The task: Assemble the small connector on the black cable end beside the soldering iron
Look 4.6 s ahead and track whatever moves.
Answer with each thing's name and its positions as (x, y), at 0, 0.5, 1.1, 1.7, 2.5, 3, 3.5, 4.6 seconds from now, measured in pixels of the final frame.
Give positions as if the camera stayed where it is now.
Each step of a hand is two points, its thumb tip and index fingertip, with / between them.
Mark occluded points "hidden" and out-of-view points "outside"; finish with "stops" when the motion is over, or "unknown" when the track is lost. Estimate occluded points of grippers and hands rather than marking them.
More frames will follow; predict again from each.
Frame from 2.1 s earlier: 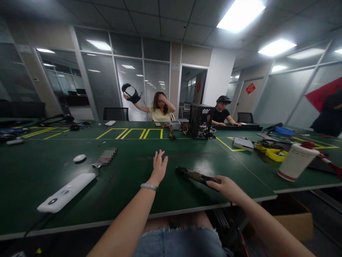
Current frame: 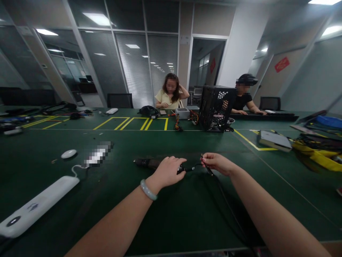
black cable with small connector: (222, 193) (203, 198) (204, 193) (204, 193) (202, 188) (202, 187) (203, 189) (207, 200)
left hand: (186, 173)/(187, 163) (185, 169)/(186, 165) (186, 167)/(186, 164) (187, 167)/(187, 166) (187, 166)/(187, 165) (185, 165)/(188, 164) (185, 164)/(186, 163) (187, 168)/(187, 164)
right hand: (203, 161)/(204, 162) (188, 177)/(188, 176) (193, 171)/(194, 173) (194, 173)/(194, 175) (192, 170)/(192, 172) stops

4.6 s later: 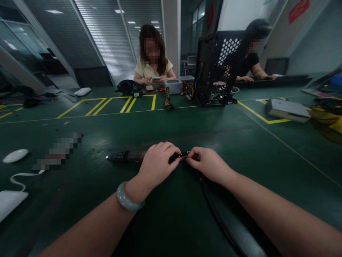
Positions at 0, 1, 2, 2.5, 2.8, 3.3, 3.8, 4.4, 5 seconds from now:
right hand: (189, 160)/(188, 161) (188, 160)/(188, 160) (186, 163)/(188, 163) (188, 161)/(190, 169) (188, 159)/(190, 167) stops

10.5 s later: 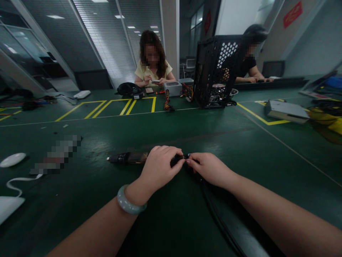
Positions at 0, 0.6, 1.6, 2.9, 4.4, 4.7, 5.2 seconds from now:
black cable with small connector: (209, 203) (210, 203) (209, 192) (207, 193) (208, 195) (208, 197) (203, 189)

